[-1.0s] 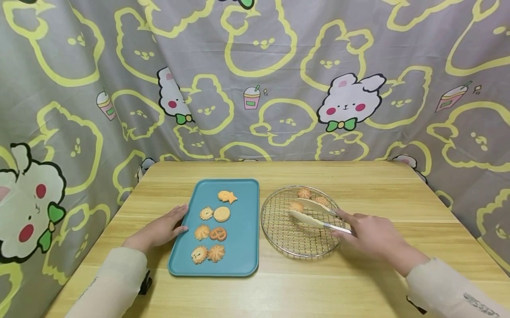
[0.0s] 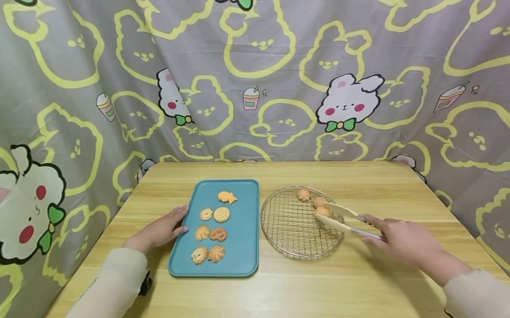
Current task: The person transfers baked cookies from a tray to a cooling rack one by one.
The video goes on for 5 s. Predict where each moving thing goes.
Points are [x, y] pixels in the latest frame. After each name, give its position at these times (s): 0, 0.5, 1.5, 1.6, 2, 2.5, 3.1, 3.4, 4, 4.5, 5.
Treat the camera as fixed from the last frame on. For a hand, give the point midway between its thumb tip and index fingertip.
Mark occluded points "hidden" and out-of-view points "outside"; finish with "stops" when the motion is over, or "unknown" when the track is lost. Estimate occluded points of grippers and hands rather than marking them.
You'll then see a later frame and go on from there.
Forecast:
metal tongs with cream tips: [354, 223] [358, 225] [357, 219] [355, 217] [347, 212] [334, 209] [313, 204] [299, 199] [276, 196] [261, 193] [252, 196]
right hand: [364, 230] [369, 232] [367, 224] [365, 223] [356, 216] [341, 211] [319, 205] [305, 201] [281, 199] [265, 197] [255, 197]

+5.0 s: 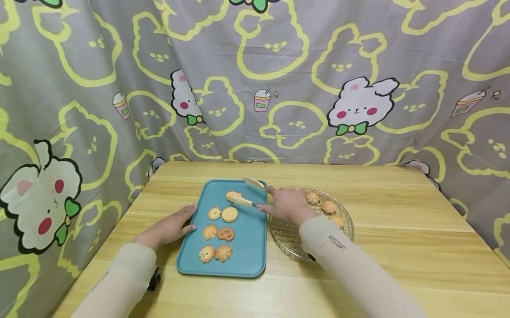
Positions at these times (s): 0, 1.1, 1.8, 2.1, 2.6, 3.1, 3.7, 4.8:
metal tongs with cream tips: [261, 197] [256, 201] [259, 199] [268, 193] [287, 189] [301, 189] [313, 198] [319, 205]
fish-shaped cookie: [234, 197] [234, 197] [236, 192] [245, 185] [265, 180] [278, 179] [289, 189] [295, 199]
right hand: [263, 199] [257, 204] [262, 201] [271, 197] [293, 191] [307, 191] [321, 201] [328, 208]

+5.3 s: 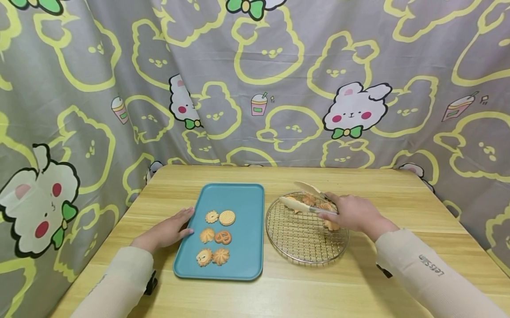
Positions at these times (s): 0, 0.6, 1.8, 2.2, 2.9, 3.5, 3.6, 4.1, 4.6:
metal tongs with cream tips: [316, 203] [307, 200] [276, 220] [267, 232] [256, 248] [254, 251] [254, 251] [255, 251] [264, 243]
swirl butter cookie: [221, 256] [221, 256] [221, 256] [221, 256] [221, 256] [221, 256] [221, 256] [222, 254] [227, 243]
right hand: [324, 204] [315, 202] [282, 224] [273, 235] [262, 251] [260, 255] [260, 255] [261, 254] [269, 246]

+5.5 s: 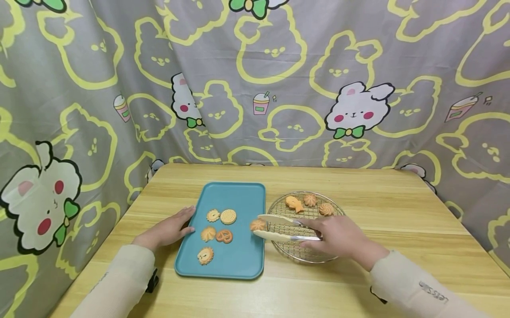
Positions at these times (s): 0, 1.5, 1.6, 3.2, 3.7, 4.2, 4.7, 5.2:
metal tongs with cream tips: [292, 231] [337, 231] [343, 233] [365, 243] [362, 241] [353, 238] [335, 232] [318, 227]
swirl butter cookie: [258, 226] [300, 225] [305, 226] [325, 240] stops
right hand: [301, 234] [347, 234] [352, 237] [377, 249] [375, 246] [361, 240] [342, 234] [325, 228]

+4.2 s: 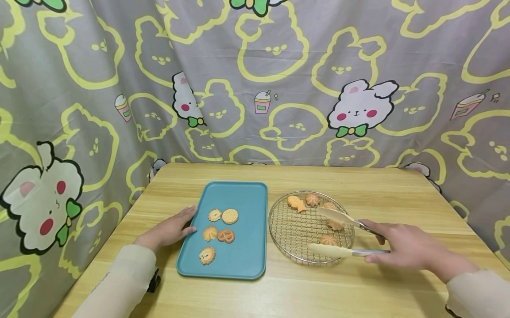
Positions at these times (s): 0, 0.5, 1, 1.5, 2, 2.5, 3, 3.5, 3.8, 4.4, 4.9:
metal tongs with cream tips: [356, 238] [338, 232] [320, 227] [302, 220] [280, 224] [268, 230] [262, 236] [256, 238] [254, 237] [255, 234] [263, 227]
pretzel-shaped cookie: [226, 236] [226, 236] [226, 236] [226, 236] [226, 236] [226, 236] [226, 236] [226, 236] [226, 235] [226, 232] [232, 219]
right hand: [364, 241] [345, 234] [328, 228] [307, 222] [285, 227] [275, 234] [267, 241] [261, 242] [260, 240] [260, 238] [268, 230]

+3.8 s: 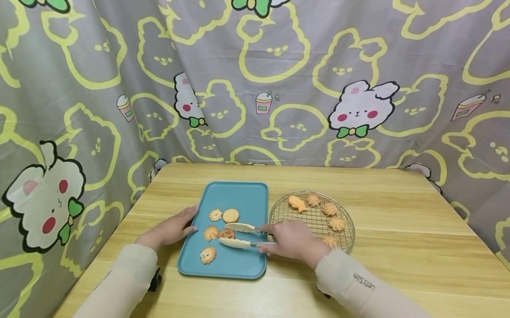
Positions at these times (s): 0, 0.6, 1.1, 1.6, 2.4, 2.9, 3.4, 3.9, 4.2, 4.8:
metal tongs with cream tips: [255, 237] [256, 234] [264, 227] [281, 221] [317, 218] [336, 222] [342, 224] [342, 226] [341, 225] [334, 224]
pretzel-shaped cookie: [227, 235] [227, 232] [233, 219] [250, 210] [286, 206] [304, 210] [312, 215] [312, 218] stops
right hand: [260, 240] [261, 238] [269, 230] [287, 226] [324, 222] [344, 226] [351, 230] [351, 231] [351, 229] [343, 228]

